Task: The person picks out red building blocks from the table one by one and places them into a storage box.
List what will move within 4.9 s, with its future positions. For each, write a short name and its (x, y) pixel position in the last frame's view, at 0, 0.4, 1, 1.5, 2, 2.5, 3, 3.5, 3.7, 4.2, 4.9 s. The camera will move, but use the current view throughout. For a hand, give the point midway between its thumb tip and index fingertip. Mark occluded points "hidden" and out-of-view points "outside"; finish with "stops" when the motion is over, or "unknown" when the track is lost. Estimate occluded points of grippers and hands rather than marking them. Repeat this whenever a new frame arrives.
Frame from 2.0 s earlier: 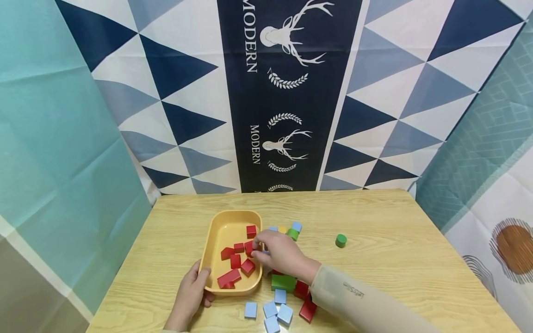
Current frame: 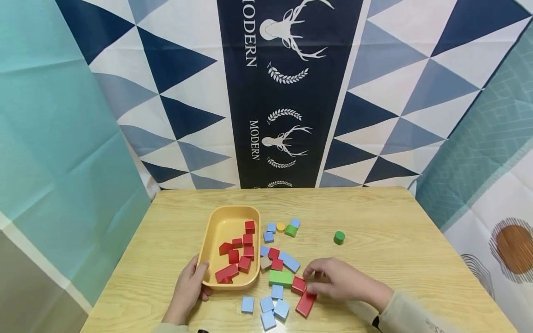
short red block: (298, 285) (297, 282) (268, 258) (240, 276) stops
right hand: (313, 282) (307, 285) (276, 263) (250, 275) (252, 266) (288, 243) (279, 260) (277, 255) (278, 255) (276, 258) (279, 254)

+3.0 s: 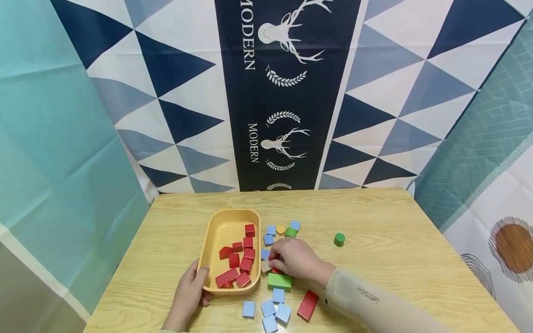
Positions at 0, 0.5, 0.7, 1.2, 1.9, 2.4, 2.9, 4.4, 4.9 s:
small red cube block: (274, 257) (274, 257) (275, 255) (275, 255) (274, 255) (276, 250) (224, 264) (220, 266) (220, 266)
right hand: (280, 262) (277, 258) (278, 258) (276, 260) (279, 256) (279, 252) (232, 265) (288, 277) (286, 271)

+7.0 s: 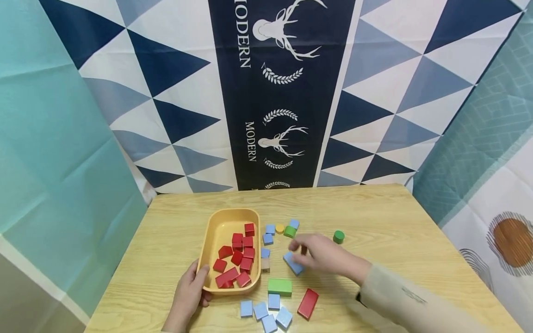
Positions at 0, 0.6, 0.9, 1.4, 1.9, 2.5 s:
long red rectangular block: (307, 303) (309, 307) (310, 304) (261, 253) (227, 243) (225, 239)
right hand: (298, 257) (319, 306) (321, 306) (271, 259) (237, 246) (237, 243)

